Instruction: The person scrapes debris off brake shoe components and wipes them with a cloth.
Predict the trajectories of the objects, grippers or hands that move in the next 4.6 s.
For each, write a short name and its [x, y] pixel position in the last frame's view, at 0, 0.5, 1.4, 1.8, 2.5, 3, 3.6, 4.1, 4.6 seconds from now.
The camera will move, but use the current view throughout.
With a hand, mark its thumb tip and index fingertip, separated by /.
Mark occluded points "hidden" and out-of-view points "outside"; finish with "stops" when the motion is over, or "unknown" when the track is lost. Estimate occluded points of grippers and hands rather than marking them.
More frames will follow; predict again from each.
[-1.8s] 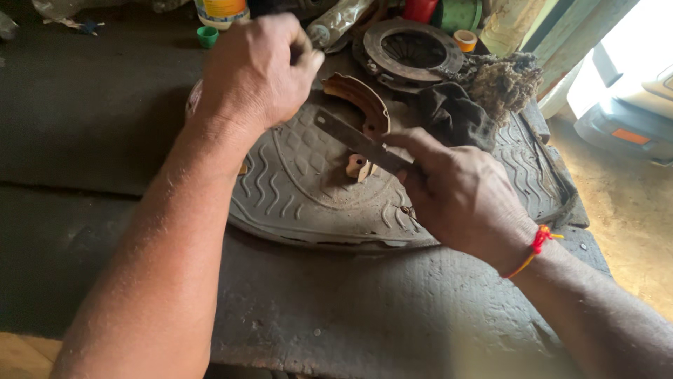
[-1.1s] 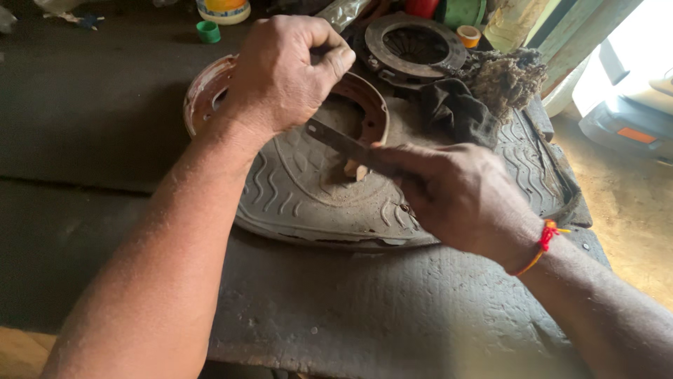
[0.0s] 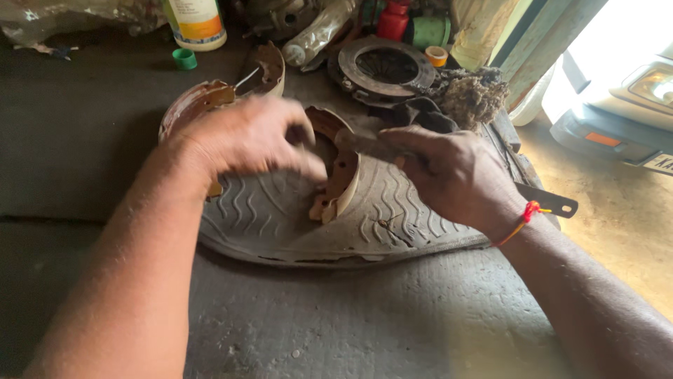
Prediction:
rusty curved brake shoe: [348, 158] [353, 150] [351, 147] [344, 145] [346, 146] [349, 153] [346, 154] [359, 172] [360, 175]
hacksaw blade: [452, 172] [457, 178] [419, 196] [401, 207] [410, 203] [434, 173] [413, 208] [445, 163] [444, 183]
left hand: [321, 176]/[306, 144] [328, 146]/[343, 130] [318, 143]/[336, 128] [331, 152]/[336, 127] [328, 153]/[335, 128] [313, 147]/[333, 131] [314, 137]/[316, 114] [325, 143]/[322, 117] [337, 146]/[329, 121]
right hand: [400, 159]/[386, 134] [404, 170]/[389, 147] [373, 197]/[351, 176] [349, 213]/[323, 207] [363, 200]/[341, 185] [366, 165]/[346, 150] [377, 223]/[353, 212] [407, 155]/[398, 134] [384, 176]/[368, 160]

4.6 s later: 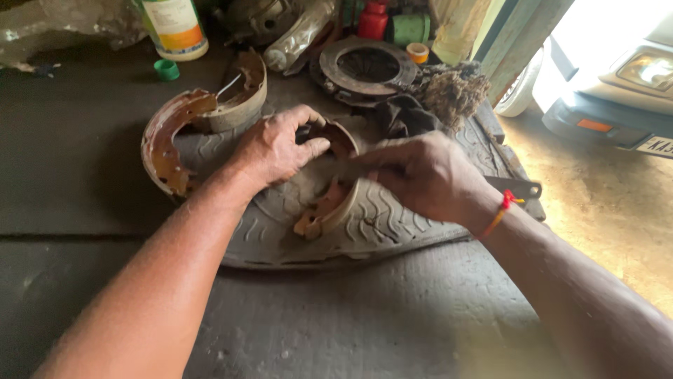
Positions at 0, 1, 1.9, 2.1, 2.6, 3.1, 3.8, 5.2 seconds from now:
rusty curved brake shoe: [348, 174] [352, 181] [357, 186] [358, 185] [355, 189] [347, 210] [348, 208] [341, 213]
hacksaw blade: [429, 177] [436, 153] [430, 173] [426, 160] [437, 142] [443, 156] [449, 153] [456, 149]
left hand: [325, 146]/[316, 122] [321, 155]/[336, 137] [329, 151]/[336, 123] [327, 149]/[338, 123] [354, 159]/[318, 124] [368, 219]/[340, 127] [352, 223]/[349, 138] [350, 218]/[326, 145]
right hand: [369, 173]/[353, 158] [392, 141]/[384, 121] [385, 175]/[369, 158] [376, 152]/[363, 132] [407, 134]/[397, 113] [391, 180]/[387, 159] [390, 167]/[389, 158] [392, 151]/[390, 144]

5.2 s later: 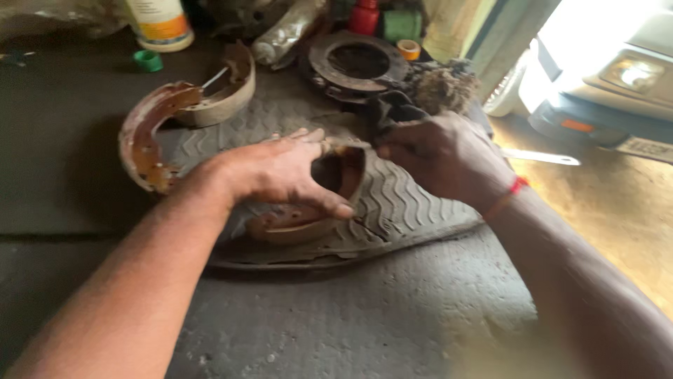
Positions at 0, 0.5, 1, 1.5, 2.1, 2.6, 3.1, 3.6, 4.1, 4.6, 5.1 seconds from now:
hacksaw blade: [450, 151] [459, 151] [460, 150] [469, 143] [457, 147] [461, 157] [460, 156] [458, 150] [444, 158] [452, 153] [460, 145]
left hand: [341, 221]/[317, 144] [339, 223]/[321, 144] [336, 218]/[317, 144] [334, 221]/[318, 144] [340, 214]/[321, 172] [335, 218]/[323, 149] [333, 217]/[324, 150] [330, 222]/[316, 143] [326, 221]/[315, 145] [330, 223]/[319, 146] [332, 221]/[318, 144]
right hand: [385, 151]/[383, 144] [389, 146]/[394, 143] [386, 154]/[392, 150] [387, 143]/[400, 148] [376, 150]/[380, 146] [366, 149]/[380, 149] [387, 167]/[388, 161] [388, 151]/[387, 145] [391, 173]/[390, 163] [391, 164]/[389, 157] [397, 154]/[396, 147]

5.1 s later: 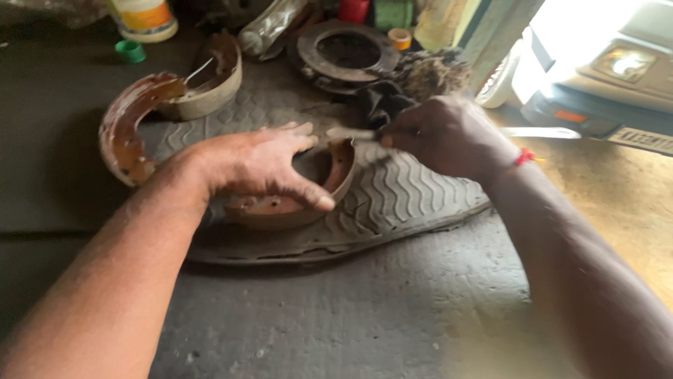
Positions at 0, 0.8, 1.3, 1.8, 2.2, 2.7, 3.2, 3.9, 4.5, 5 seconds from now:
rusty curved brake shoe: [320, 205] [288, 146] [306, 172] [315, 179] [316, 179] [310, 178] [316, 181] [315, 176] [319, 178] [313, 176]
hacksaw blade: [452, 134] [462, 121] [452, 128] [413, 154] [425, 140] [416, 149] [431, 151] [439, 134] [436, 136] [430, 133]
left hand: [323, 212]/[308, 135] [300, 128]/[309, 128] [306, 159]/[294, 151] [305, 184]/[270, 181] [308, 183]/[267, 182] [307, 180]/[262, 182] [310, 184]/[264, 181] [308, 182]/[259, 186] [309, 181]/[260, 188] [322, 205]/[249, 188]
right hand: [388, 143]/[387, 137] [405, 109]/[405, 104] [395, 120]/[393, 108] [340, 144]/[353, 140] [350, 144]/[357, 138] [338, 154]/[338, 143] [334, 150]/[345, 141] [370, 134]/[375, 130] [362, 128]/[371, 125] [353, 135]/[360, 126]

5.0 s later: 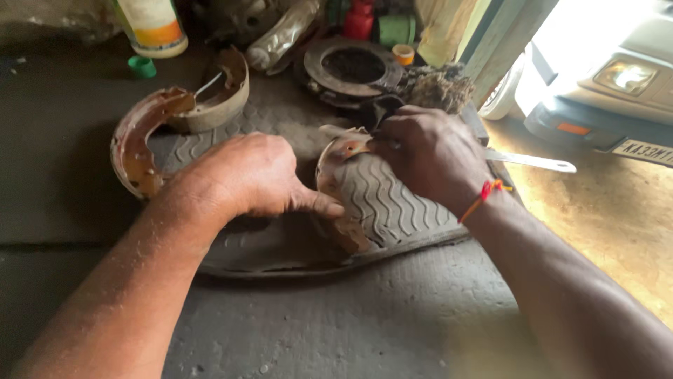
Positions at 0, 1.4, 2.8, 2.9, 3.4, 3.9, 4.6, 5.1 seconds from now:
rusty curved brake shoe: [328, 187] [332, 150] [329, 151] [332, 152] [331, 173] [332, 178] [329, 170] [335, 184]
hacksaw blade: [446, 148] [412, 168] [391, 179] [393, 183] [401, 178] [423, 164] [459, 144] [458, 151]
left hand: [337, 217]/[265, 198] [281, 69]/[308, 85] [263, 68]/[327, 106] [262, 61]/[324, 107] [263, 66]/[326, 120] [263, 65]/[324, 113] [339, 158]/[327, 127] [342, 175]/[323, 164]
right hand: [369, 149]/[376, 140] [350, 176]/[349, 168] [347, 209]/[344, 196] [353, 208]/[356, 197] [353, 196]/[350, 183] [361, 170]/[356, 162] [401, 134]/[412, 134] [393, 139]/[407, 140]

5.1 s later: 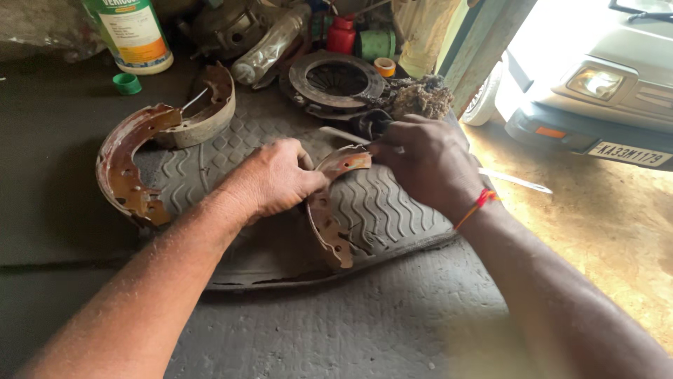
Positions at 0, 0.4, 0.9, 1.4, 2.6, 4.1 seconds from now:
hacksaw blade: [433, 159] [441, 157] [430, 161] [426, 162] [390, 175] [412, 168]
left hand: [324, 186]/[306, 175] [316, 184]/[304, 173] [317, 181]/[312, 176] [317, 207]/[321, 194] stops
right hand: [371, 150]/[385, 149] [380, 141]/[393, 142] [370, 150]/[386, 151] [364, 152]/[383, 155] [332, 168]/[343, 165] [351, 152]/[329, 129]

